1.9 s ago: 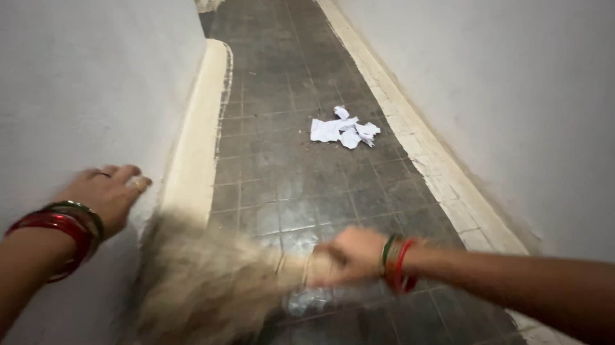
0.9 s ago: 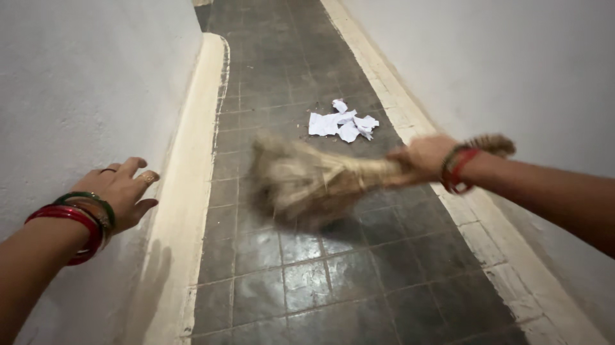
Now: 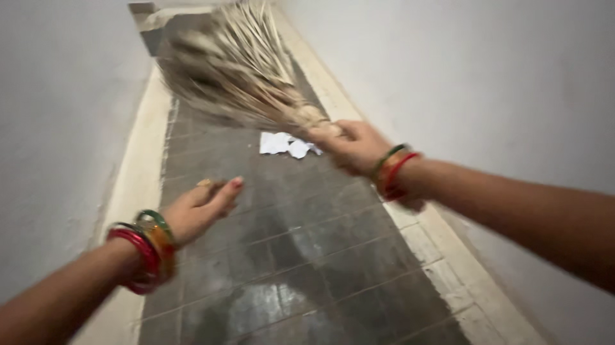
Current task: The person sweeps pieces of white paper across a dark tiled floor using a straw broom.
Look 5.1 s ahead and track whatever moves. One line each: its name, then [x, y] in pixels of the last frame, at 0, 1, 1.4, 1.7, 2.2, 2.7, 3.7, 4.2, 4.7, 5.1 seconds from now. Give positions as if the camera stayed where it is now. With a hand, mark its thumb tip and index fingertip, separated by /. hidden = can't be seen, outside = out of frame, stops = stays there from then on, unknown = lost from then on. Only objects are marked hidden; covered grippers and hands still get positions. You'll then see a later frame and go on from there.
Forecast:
straw hand broom: [281, 105] [326, 227] [352, 268] [327, 182] [334, 204] [375, 294] [334, 226] [370, 270] [368, 277] [337, 224]
left hand: [234, 179]/[224, 194] [319, 238]/[295, 218] [334, 274]/[319, 250] [322, 208]/[296, 196] [326, 235]/[304, 211] [353, 316]/[351, 281] [329, 251]/[310, 233] [351, 276]/[337, 253] [346, 293]/[340, 265] [335, 243]/[320, 247]
right hand: [311, 135]/[317, 149] [382, 61]/[368, 83] [365, 59]/[351, 78] [377, 67]/[362, 84] [379, 78]/[366, 97] [362, 96]/[356, 112] [341, 131]/[339, 95] [343, 176]/[332, 159] [353, 210]/[344, 188] [346, 196]/[340, 179]

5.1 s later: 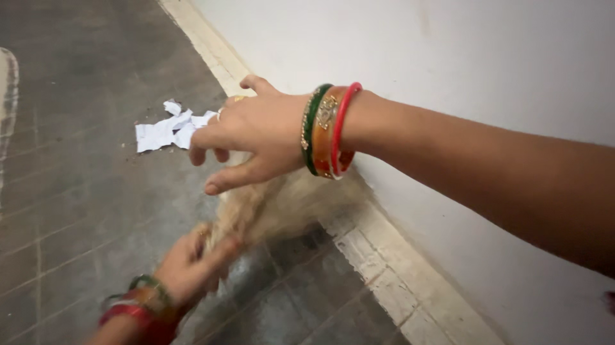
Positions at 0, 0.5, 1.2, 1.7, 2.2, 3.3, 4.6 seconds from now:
straw hand broom: [240, 213] [226, 205] [236, 223] [202, 240] [126, 89] [224, 271] outside
left hand: [238, 237]/[228, 242] [221, 238]/[213, 237] [221, 249]/[200, 240] [185, 262]/[168, 255] [126, 132]/[168, 129] outside outside
right hand: [211, 192]/[209, 166] [212, 184]/[209, 162] [222, 192]/[193, 142] [223, 198]/[192, 150] [145, 187]/[174, 136] [250, 265]/[264, 251] outside/[107, 307]

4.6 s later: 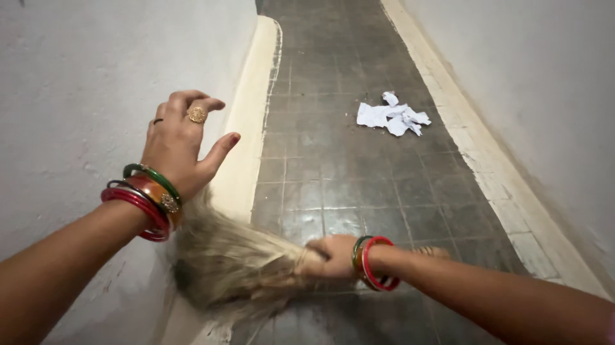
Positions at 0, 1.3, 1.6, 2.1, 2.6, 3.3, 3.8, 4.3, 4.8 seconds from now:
straw hand broom: [274, 263] [386, 165] [347, 274] [334, 187] [366, 178] [359, 170] [340, 253] [303, 312] [337, 181]
left hand: [234, 138]/[216, 108] [231, 186]/[224, 152] [229, 190]/[227, 154] [231, 186]/[221, 151] [235, 181]/[220, 153] [238, 183]/[221, 151] [235, 196]/[222, 163] [237, 184]/[219, 131] [236, 188]/[222, 134]
right hand: [299, 257]/[306, 233] [399, 178]/[415, 172] [383, 269]/[383, 241] [366, 212]/[372, 196] [377, 189]/[391, 192] [367, 183]/[381, 188] [375, 258]/[376, 243] [356, 327]/[345, 297] [363, 208]/[377, 201]

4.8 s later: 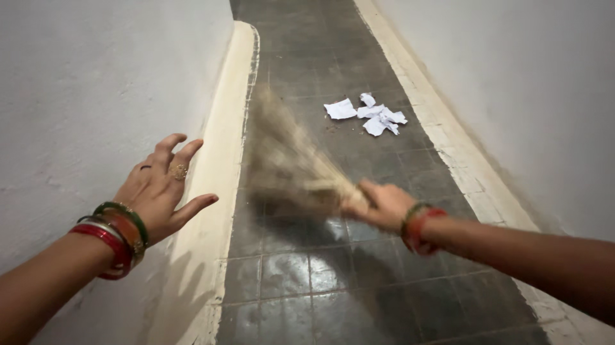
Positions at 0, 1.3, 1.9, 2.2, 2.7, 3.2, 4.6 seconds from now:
straw hand broom: [317, 182] [302, 203] [339, 159] [326, 290] [378, 159] [414, 163] [299, 290]
large white paper scrap: [339, 109] [339, 109] [339, 109] [339, 109] [347, 97] [351, 87] [351, 87]
left hand: [212, 196]/[194, 141] [213, 187]/[194, 149] [215, 189]/[196, 153] [219, 195]/[201, 158] [227, 210]/[215, 169] [275, 198]/[264, 162] [255, 167]/[240, 131]
right hand: [344, 208]/[358, 200] [334, 229]/[346, 222] [340, 174]/[347, 178] [377, 292]/[368, 284] [406, 183]/[419, 179] [435, 182]/[449, 160] [334, 308]/[346, 280]

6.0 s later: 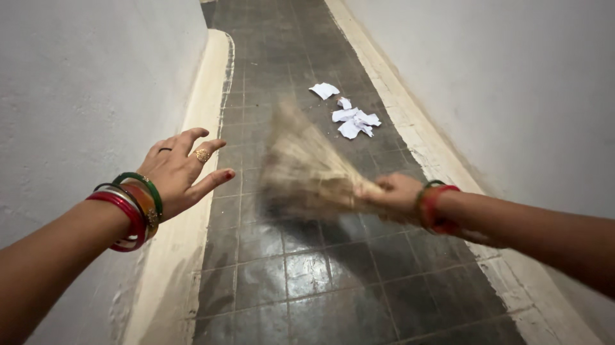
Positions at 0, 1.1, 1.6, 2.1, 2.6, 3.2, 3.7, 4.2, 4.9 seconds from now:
straw hand broom: [334, 182] [373, 169] [381, 175] [380, 161] [379, 182] [364, 160] [274, 254] [279, 271] [306, 201]
left hand: [229, 174]/[220, 141] [226, 178]/[219, 148] [222, 180]/[215, 148] [222, 180]/[214, 147] [218, 180]/[206, 147] [209, 176]/[195, 146] [190, 168]/[173, 139] [186, 173]/[165, 145] [185, 175]/[165, 146]
right hand: [359, 195]/[371, 206] [400, 185]/[415, 170] [408, 190]/[427, 175] [397, 179]/[410, 166] [399, 199]/[408, 178] [377, 177]/[395, 167] [313, 260]/[320, 243] [318, 279]/[320, 266] [340, 212]/[347, 214]

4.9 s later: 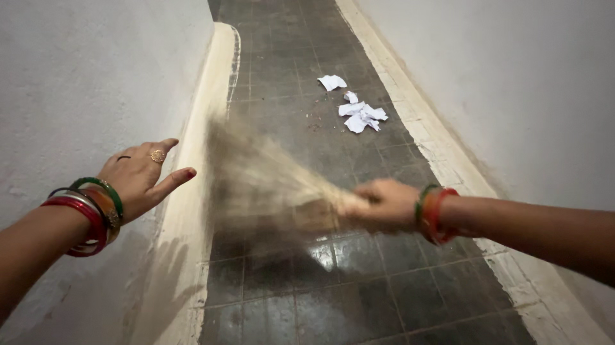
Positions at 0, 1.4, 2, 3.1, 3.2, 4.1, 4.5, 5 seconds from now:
straw hand broom: [309, 199] [376, 197] [271, 254] [327, 194] [332, 264] [372, 173] [388, 191] [442, 246]
left hand: [190, 171]/[170, 142] [199, 173]/[181, 144] [192, 159]/[173, 130] [183, 170]/[164, 142] [183, 171]/[166, 142] [203, 177]/[197, 151] [207, 181]/[205, 165] [204, 187]/[200, 171]
right hand: [344, 211]/[350, 213] [405, 203]/[413, 196] [310, 258]/[316, 244] [364, 205]/[375, 208] [380, 258]/[391, 261] [400, 182]/[409, 172] [417, 203]/[425, 179] [480, 225]/[474, 221]

